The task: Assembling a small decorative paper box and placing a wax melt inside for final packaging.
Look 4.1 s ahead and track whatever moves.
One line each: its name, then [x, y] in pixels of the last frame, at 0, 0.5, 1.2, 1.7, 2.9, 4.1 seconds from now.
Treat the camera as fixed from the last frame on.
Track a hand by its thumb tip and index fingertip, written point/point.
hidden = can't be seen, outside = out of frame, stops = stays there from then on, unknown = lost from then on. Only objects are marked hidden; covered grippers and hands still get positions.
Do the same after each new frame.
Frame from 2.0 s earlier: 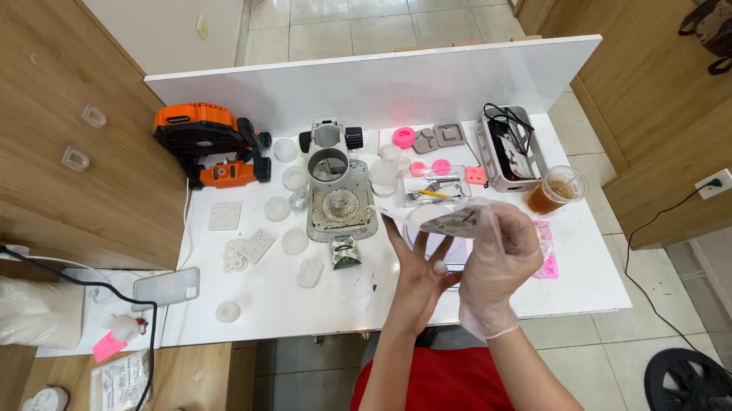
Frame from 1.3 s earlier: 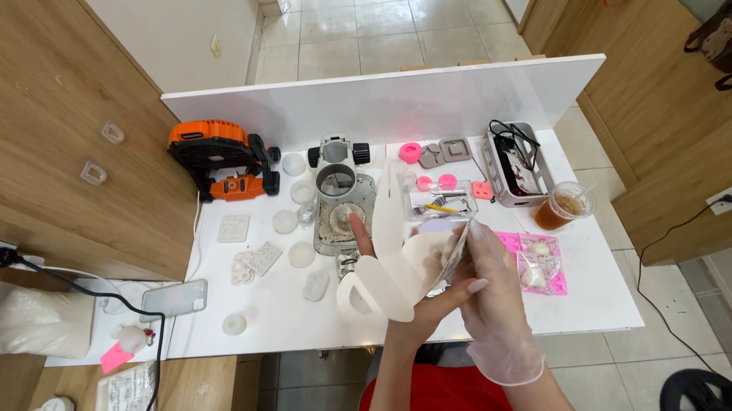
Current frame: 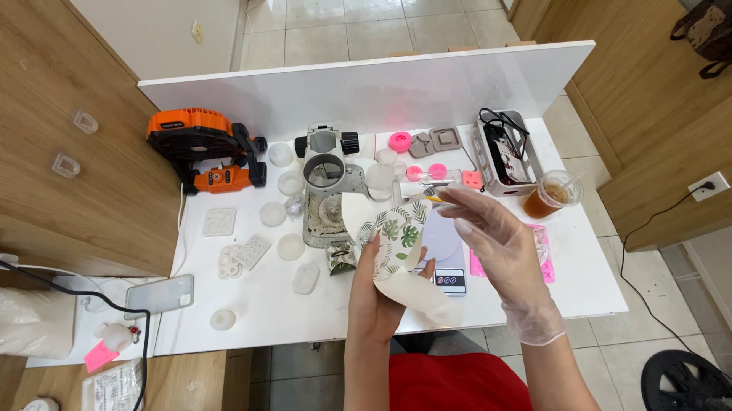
leaf-print paper gift box with four petal flaps: [392, 247] [418, 288] [411, 220] [388, 235] [375, 232] [383, 251]
left hand: [374, 239]/[396, 226] [412, 248]/[449, 242] [349, 262]/[346, 219] [353, 214]/[350, 194] [346, 233]/[344, 185] [355, 242]/[309, 223]
right hand: [456, 228]/[451, 190] [459, 245]/[446, 222] [449, 177]/[455, 165] [445, 213]/[454, 200] [382, 296]/[382, 269] [437, 278]/[429, 271]

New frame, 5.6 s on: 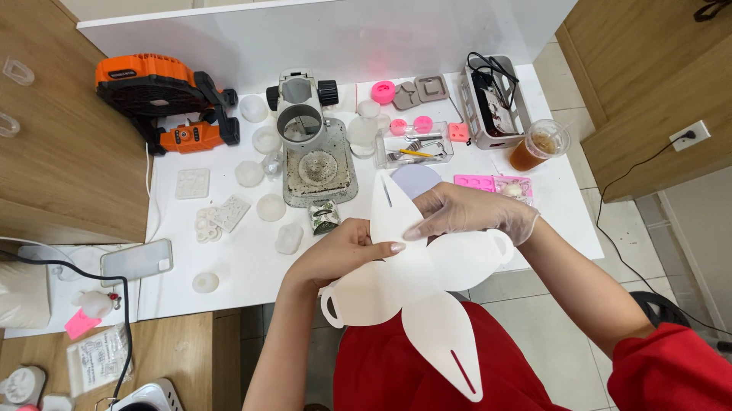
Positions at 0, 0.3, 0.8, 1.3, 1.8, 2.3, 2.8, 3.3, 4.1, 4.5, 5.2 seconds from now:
leaf-print paper gift box with four petal flaps: [414, 277] [414, 270] [421, 282] [418, 281] [410, 284] [410, 285] [407, 287] [409, 286] [414, 289] [423, 296] [394, 183]
left hand: [381, 247]/[381, 250] [384, 232]/[389, 229] [388, 223]/[394, 219] [388, 223]/[394, 217] [389, 214]/[389, 217] [391, 221]/[388, 221] [395, 229]/[387, 226] [375, 211]/[385, 217] [382, 220]/[384, 194] [388, 219]/[393, 199] [283, 255]/[336, 207]
right hand: [413, 237]/[404, 233] [418, 223]/[403, 214] [417, 224]/[401, 213] [417, 215]/[401, 203] [415, 227]/[394, 199] [413, 228]/[393, 202] [411, 229]/[389, 204] [413, 229]/[393, 207] [410, 218]/[394, 209] [412, 226]/[398, 217] [451, 160]/[443, 159]

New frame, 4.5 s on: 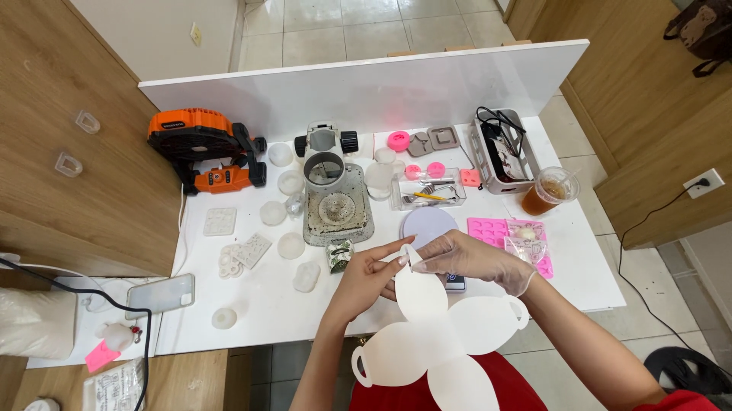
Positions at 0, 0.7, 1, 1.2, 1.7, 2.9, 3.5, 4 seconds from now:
leaf-print paper gift box with four petal flaps: [438, 338] [407, 226] [384, 242] [392, 255] [432, 305] [421, 332] [424, 339] [435, 345]
left hand: [402, 260]/[407, 241] [303, 294]/[352, 249] [361, 250]/[363, 244] [372, 255]/[372, 254] [422, 287]/[419, 285] [395, 278]/[398, 251] [398, 276]/[399, 258] [412, 279]/[416, 261]
right hand: [425, 267]/[412, 259] [460, 205]/[452, 204] [437, 250]/[441, 256] [455, 257]/[465, 223] [440, 279]/[471, 278] [424, 272]/[410, 268] [423, 276]/[414, 271] [431, 282]/[425, 276]

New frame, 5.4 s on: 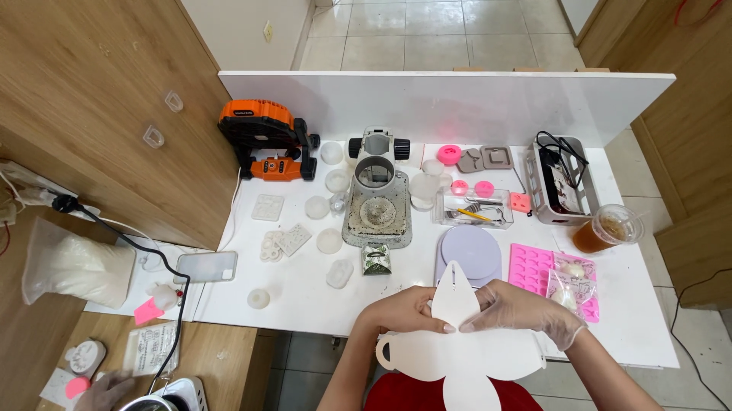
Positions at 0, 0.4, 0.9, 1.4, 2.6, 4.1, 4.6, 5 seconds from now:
leaf-print paper gift box with four petal flaps: [463, 354] [460, 355] [460, 353] [443, 263] [437, 283] [443, 278] [455, 277] [413, 265]
left hand: [443, 333]/[448, 317] [443, 338]/[443, 321] [443, 316]/[449, 310] [363, 310]/[408, 243] [324, 268]/[403, 247] [417, 254]/[405, 234] [450, 270]/[432, 260] [398, 250]/[374, 248]
right hand: [467, 332]/[488, 327] [463, 319]/[471, 324] [469, 310]/[460, 309] [475, 258]/[467, 257] [477, 272]/[516, 229] [467, 269]/[465, 239] [483, 264]/[471, 238] [482, 276]/[493, 229]

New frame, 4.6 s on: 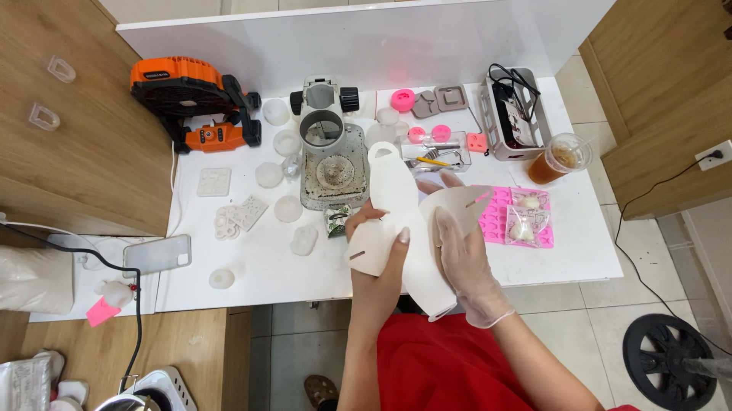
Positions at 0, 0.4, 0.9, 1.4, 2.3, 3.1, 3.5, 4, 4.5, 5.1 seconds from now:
leaf-print paper gift box with four petal flaps: [412, 232] [368, 223] [394, 245] [413, 253] [405, 258] [402, 254] [407, 256] [409, 266] [420, 268] [421, 268]
left hand: [405, 226]/[386, 218] [349, 211]/[326, 209] [392, 235]/[364, 220] [443, 269]/[365, 219] [427, 270]/[354, 214] [419, 261]/[343, 218] [425, 262]/[350, 215] [439, 270]/[359, 217] [447, 284]/[368, 218] [445, 283]/[373, 217]
right hand: [439, 214]/[426, 188] [440, 227]/[448, 176] [439, 241]/[435, 230] [440, 227]/[443, 224] [440, 244]/[447, 217] [465, 195]/[444, 199] [436, 218]/[441, 217] [450, 223]/[452, 210] [468, 222]/[468, 213] [469, 222]/[472, 223]

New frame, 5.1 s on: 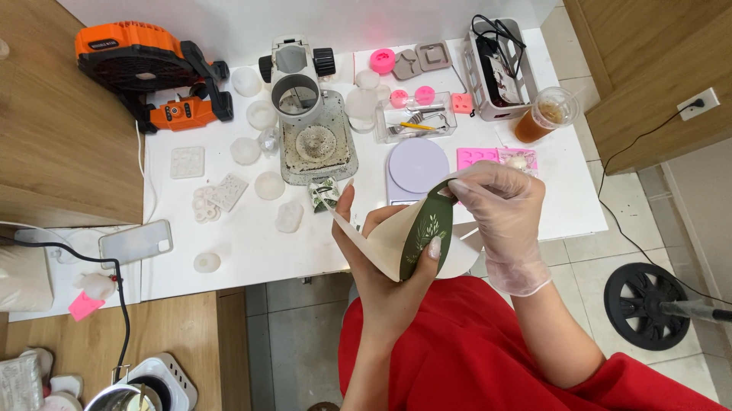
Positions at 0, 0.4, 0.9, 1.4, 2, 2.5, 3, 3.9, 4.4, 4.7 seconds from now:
leaf-print paper gift box with four petal flaps: [405, 240] [402, 235] [381, 202] [416, 204] [441, 182] [409, 165] stops
left hand: [430, 254]/[351, 189] [423, 245]/[344, 186] [376, 248]/[331, 220] [386, 253]/[384, 227] [371, 252]/[364, 228] [389, 184]/[362, 164] [393, 176]/[378, 157] [416, 186]/[407, 159] [408, 161]/[386, 165] [416, 158]/[408, 174]
right hand: [452, 189]/[456, 189] [450, 187]/[443, 181] [419, 195]/[415, 188] [449, 204]/[444, 195] [472, 180]/[467, 172] [442, 170]/[433, 161] [438, 166]/[430, 158] [430, 164]/[422, 160] stops

